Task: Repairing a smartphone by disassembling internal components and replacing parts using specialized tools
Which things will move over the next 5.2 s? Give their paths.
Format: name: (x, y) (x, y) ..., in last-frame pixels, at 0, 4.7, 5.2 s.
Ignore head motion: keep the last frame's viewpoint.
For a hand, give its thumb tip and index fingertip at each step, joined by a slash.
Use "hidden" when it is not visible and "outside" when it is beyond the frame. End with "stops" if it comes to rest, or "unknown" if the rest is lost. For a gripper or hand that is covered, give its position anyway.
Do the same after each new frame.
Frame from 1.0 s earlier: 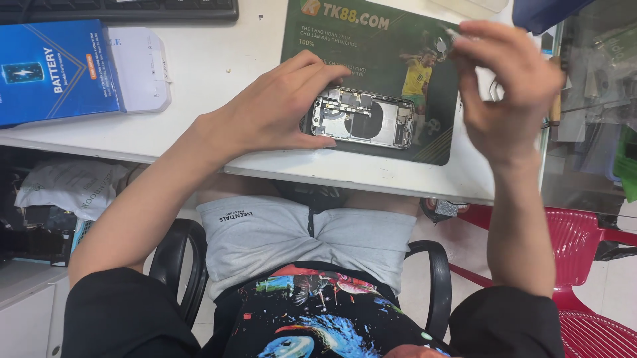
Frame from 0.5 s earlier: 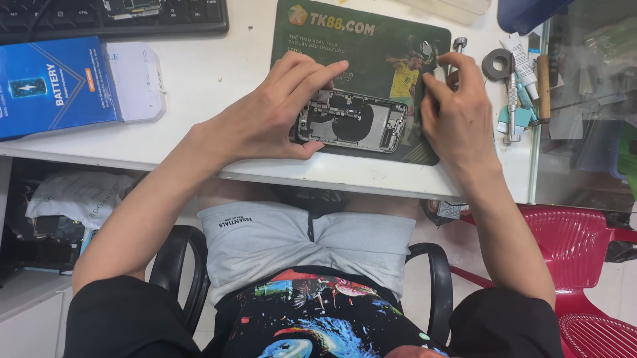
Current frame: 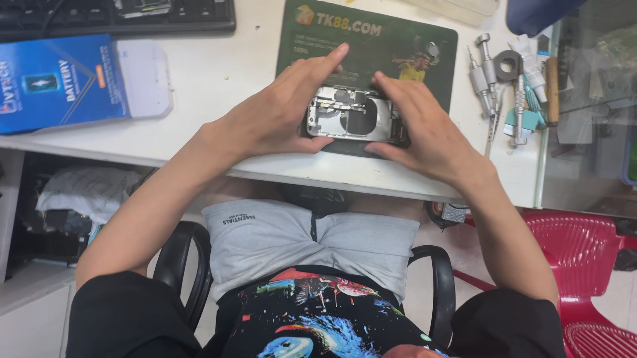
blue battery box: (62, 83) hidden outside
right hand: (368, 150)/(380, 76) outside outside/(506, 8)

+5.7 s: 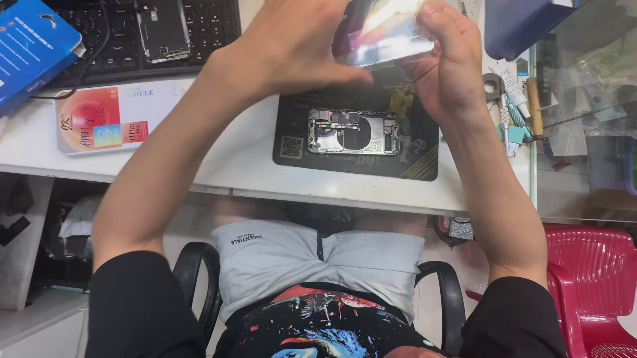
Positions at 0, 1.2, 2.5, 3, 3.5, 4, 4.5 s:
clear plastic tray: (386, 34) (372, 41) hidden (140, 37) hidden hidden hidden
clear plastic lid: (384, 28) (161, 34) hidden hidden hidden hidden hidden
phone battery with blue film: hidden (365, 24) (364, 43) (369, 88) (374, 125) (431, 76) (378, 112)
left hand: (365, 84)/(344, 34) (158, 26)/(114, 28) (357, 43)/(345, 45) (120, 4)/outside unknown
right hand: (422, 11)/(407, 19) (411, 44)/(399, 6) (362, 31)/outside unknown

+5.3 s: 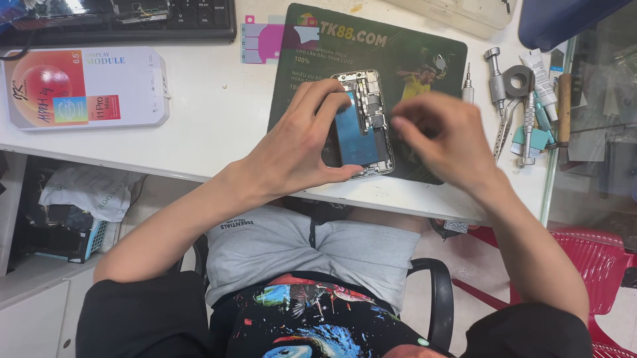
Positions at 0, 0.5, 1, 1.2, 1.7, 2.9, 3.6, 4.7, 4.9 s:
left hand: (361, 170)/(347, 106) (348, 166)/(336, 111) (353, 165)/(333, 113) (351, 166)/(333, 111) (351, 165)/(336, 108) stops
right hand: (396, 120)/(394, 112) (387, 141)/(380, 132) (381, 134)/(369, 120) (380, 134)/(364, 119) (380, 127)/(364, 116) (382, 126)/(368, 112) (380, 126)/(364, 111) (379, 125)/(365, 109) (383, 118)/(369, 113)

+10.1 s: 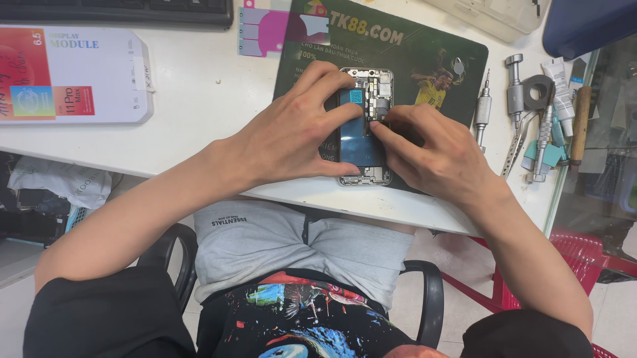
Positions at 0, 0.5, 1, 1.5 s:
right hand: (389, 139)/(375, 124) (391, 129)/(373, 118) (396, 138)/(384, 125) (383, 155)/(377, 137)

